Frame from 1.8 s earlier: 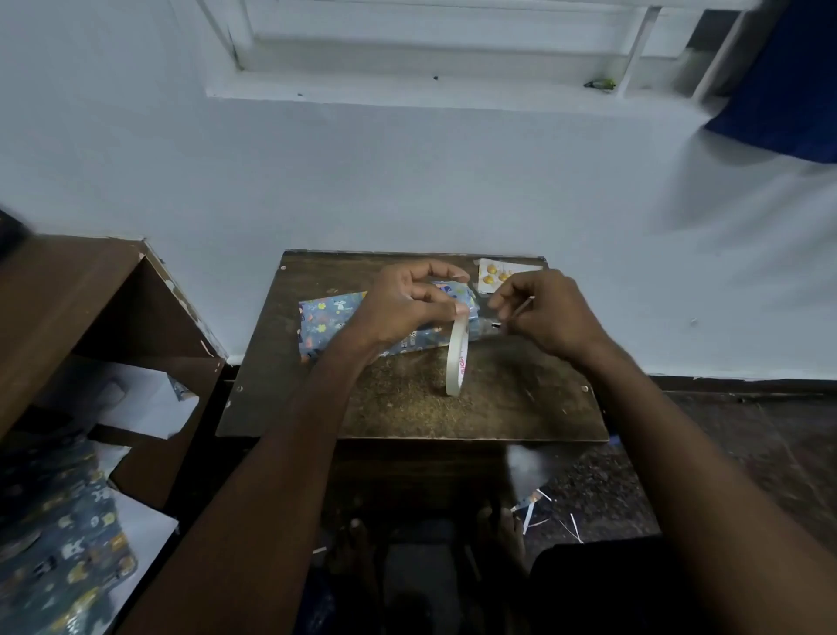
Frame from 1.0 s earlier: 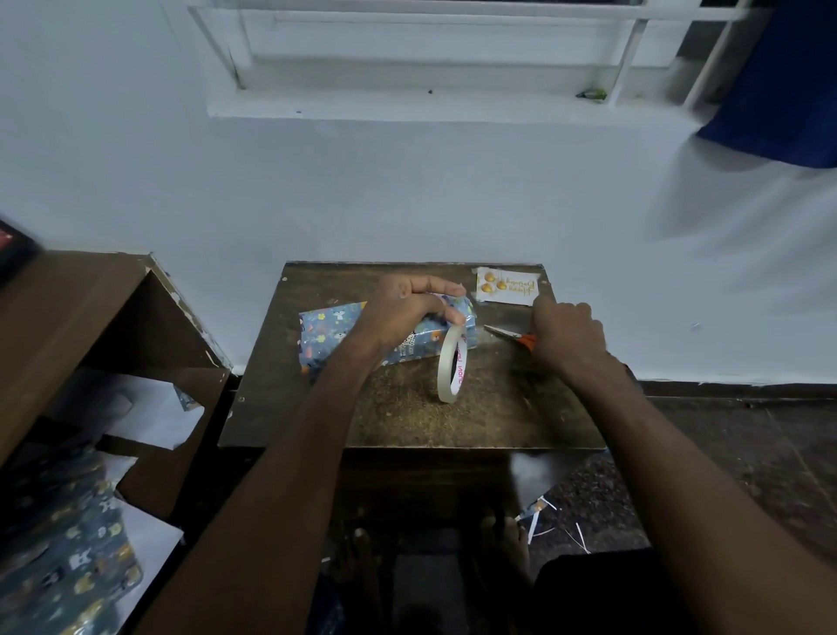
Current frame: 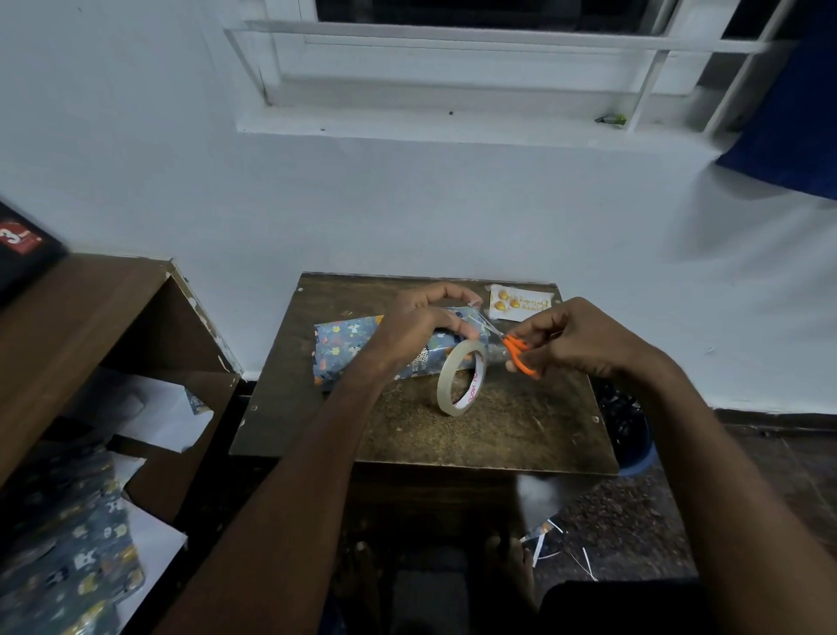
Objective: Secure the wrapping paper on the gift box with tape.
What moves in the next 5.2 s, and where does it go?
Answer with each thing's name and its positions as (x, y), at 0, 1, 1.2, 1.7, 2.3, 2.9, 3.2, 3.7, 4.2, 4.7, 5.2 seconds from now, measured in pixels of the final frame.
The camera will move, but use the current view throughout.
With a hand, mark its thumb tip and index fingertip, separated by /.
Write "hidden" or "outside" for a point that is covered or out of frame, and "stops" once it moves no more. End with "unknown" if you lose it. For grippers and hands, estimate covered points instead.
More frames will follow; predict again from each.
orange-handled scissors: (510, 344) (523, 332) (516, 319) (503, 310) (504, 310) (506, 303) (513, 345) (505, 353) (497, 355) stops
left hand: (470, 334)/(474, 309) (465, 330)/(474, 302) (463, 328)/(474, 305) (460, 327)/(475, 312) (449, 317)/(468, 310) (452, 320)/(472, 317) (447, 318)/(470, 318) stops
right hand: (525, 363)/(507, 349) (535, 352)/(522, 338) (525, 345)/(517, 315) (516, 326)/(505, 299) (516, 319)/(504, 298) (520, 308)/(511, 292) (523, 353)/(523, 348) (525, 357)/(526, 360) (524, 331)/(507, 322) (529, 325)/(516, 322) (513, 323)/(505, 316)

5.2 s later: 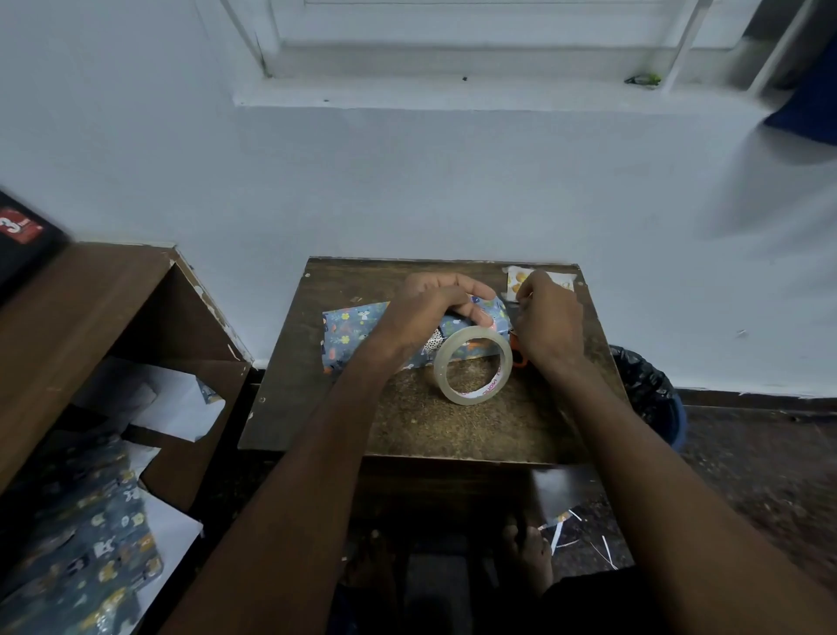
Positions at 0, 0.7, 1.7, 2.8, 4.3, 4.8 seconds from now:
clear tape roll: (472, 365) (473, 365) (471, 366) (472, 366) (489, 368) (491, 360)
left hand: (462, 297)/(488, 298) (462, 299)/(487, 300) (462, 300)/(487, 300) (464, 300)/(487, 300) (484, 316)/(482, 269) (485, 306)/(479, 256)
right hand: (534, 308)/(524, 299) (496, 284)/(490, 275) (503, 277)/(491, 270) (507, 261)/(490, 245) (481, 339)/(471, 339) (487, 330)/(472, 321)

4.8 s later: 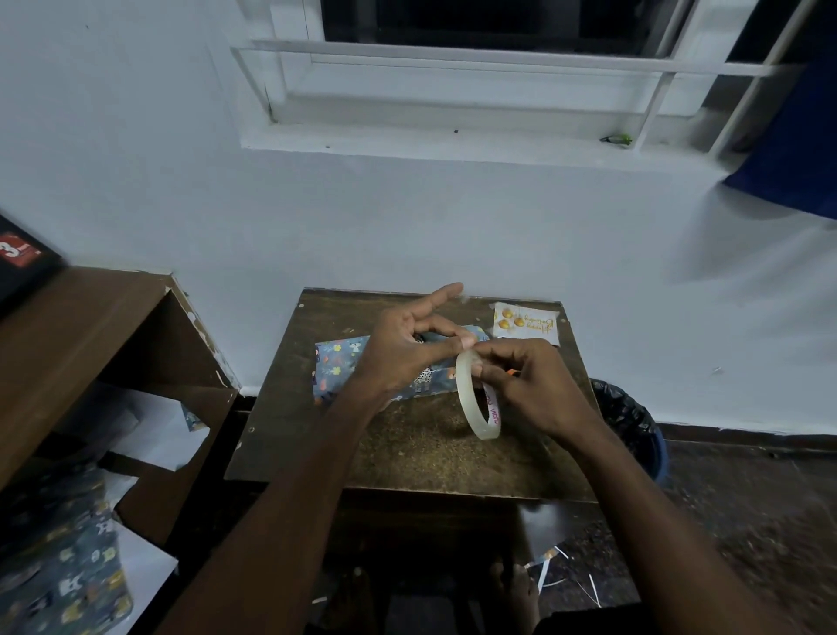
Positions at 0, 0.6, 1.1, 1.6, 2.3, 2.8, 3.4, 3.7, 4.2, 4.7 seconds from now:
clear tape roll: (477, 394) (472, 388) (485, 401) (467, 449) (465, 444) (465, 444) (465, 444) (465, 444) (465, 444) (453, 439)
left hand: (471, 342)/(467, 295) (466, 332)/(449, 275) (463, 350)/(467, 293) (427, 291)/(434, 275) (396, 292)/(402, 271) (378, 311)/(396, 325) (386, 311)/(408, 331) (391, 314)/(402, 347) (391, 333)/(393, 320) (406, 384)/(428, 373)
right hand: (473, 364)/(459, 356) (474, 357)/(460, 349) (455, 376)/(445, 384) (450, 414)/(437, 412) (422, 349)/(423, 337) (436, 340)/(419, 335) (436, 350)/(412, 344) (438, 362)/(413, 353) (436, 353)/(413, 338) (424, 493)/(455, 468)

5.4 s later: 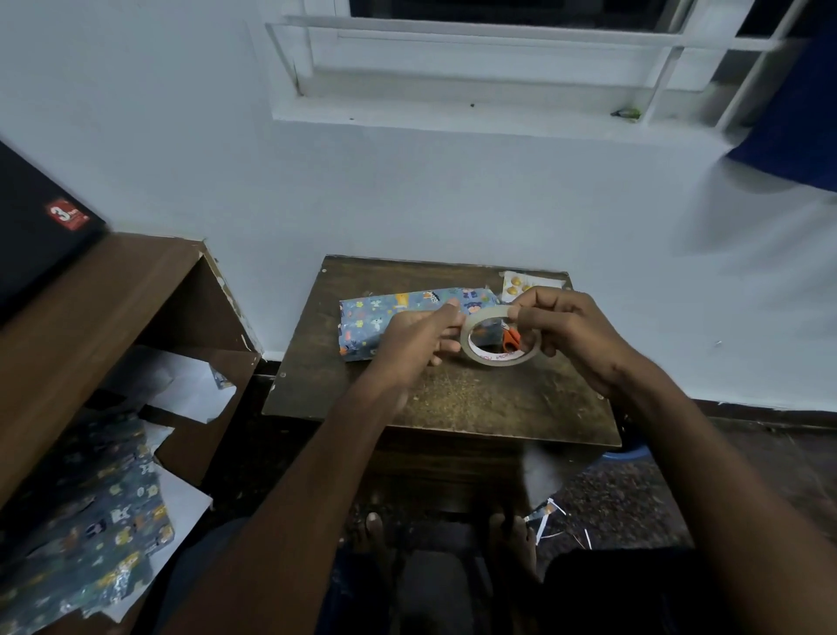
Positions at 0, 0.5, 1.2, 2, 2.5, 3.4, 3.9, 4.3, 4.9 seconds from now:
clear tape roll: (500, 336) (483, 345) (469, 366) (476, 370) (458, 379) (476, 375) (473, 379) (471, 379) (477, 382)
left hand: (451, 304)/(465, 323) (461, 299)/(461, 308) (429, 303)/(432, 312) (466, 328)/(468, 309) (455, 317)/(462, 299) (472, 323)/(471, 298) (477, 330)/(474, 305) (472, 327)/(480, 304) (458, 317)/(487, 306)
right hand: (512, 315)/(515, 327) (491, 314)/(486, 302) (461, 342)/(454, 333) (487, 360)/(460, 333) (469, 360)/(489, 369) (476, 345)/(467, 346) (491, 358)/(482, 351) (518, 344)/(521, 348) (520, 336)/(529, 324)

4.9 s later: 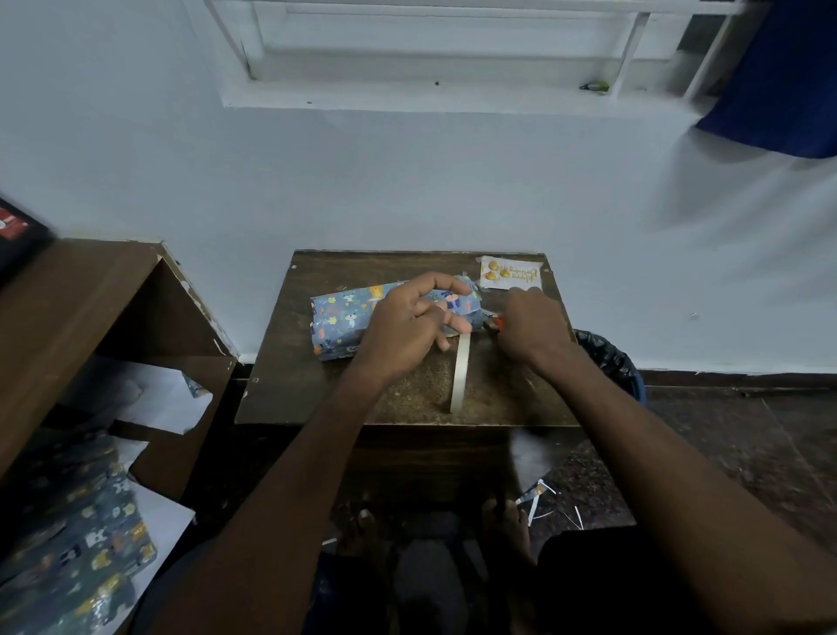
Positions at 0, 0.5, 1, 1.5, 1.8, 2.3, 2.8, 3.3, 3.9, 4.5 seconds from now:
clear tape roll: (460, 373) (462, 372) (462, 374) (465, 374) (465, 373) (466, 372) (465, 374) (462, 372) (457, 380) (457, 355)
orange-handled scissors: (496, 321) (516, 328) (531, 316) (517, 335) (507, 326) (508, 325) (509, 321) (511, 333) (520, 349) (520, 349)
small piece of clear tape: hidden hidden hidden hidden hidden hidden (465, 284) (462, 282) (460, 281) (425, 264)
left hand: (435, 308)/(465, 294) (432, 310)/(464, 293) (437, 308)/(467, 294) (439, 303)/(473, 292) (441, 303)/(477, 292) (442, 301)/(476, 288) (444, 298)/(462, 275) (470, 321)/(460, 276) (471, 330)/(456, 276) (455, 313)/(421, 261)
right hand: (502, 323)/(510, 310) (542, 339)/(526, 328) (549, 337)/(534, 321) (539, 360)/(517, 337) (527, 350)/(508, 328) (528, 341)/(509, 325) (514, 348)/(511, 327) (513, 356)/(516, 335) (475, 345)/(461, 316) (465, 324)/(464, 324)

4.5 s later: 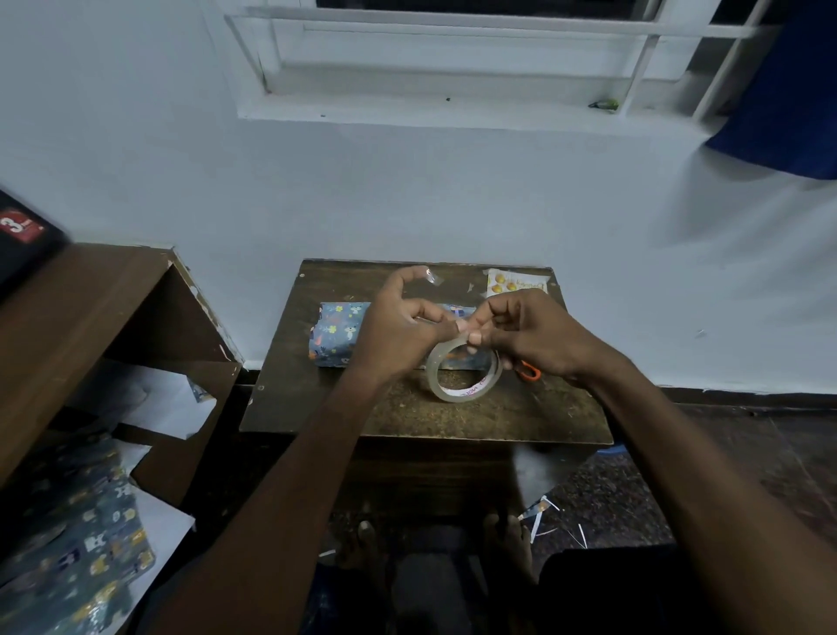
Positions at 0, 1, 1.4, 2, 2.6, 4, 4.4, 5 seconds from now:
gift box in blue patterned paper: (396, 335) (403, 322) (422, 321) (420, 320) (418, 321) (418, 321) (417, 320) (423, 316)
small piece of clear tape: (433, 276) (312, 278) (330, 268) (319, 288) (382, 273) hidden hidden hidden
left hand: (462, 326)/(429, 274) (390, 320)/(310, 275) (407, 317)/(327, 267) (375, 325)/(315, 290) (380, 324)/(382, 272) (393, 319)/(395, 291) (391, 318)/(378, 280) (409, 318)/(433, 314)
right hand: (471, 337)/(470, 337) (439, 380)/(457, 379) (412, 322)/(407, 318) (402, 318)/(380, 305) (414, 314)/(398, 305) (417, 317)/(399, 304) (412, 321)/(394, 302) (479, 419)/(461, 399)

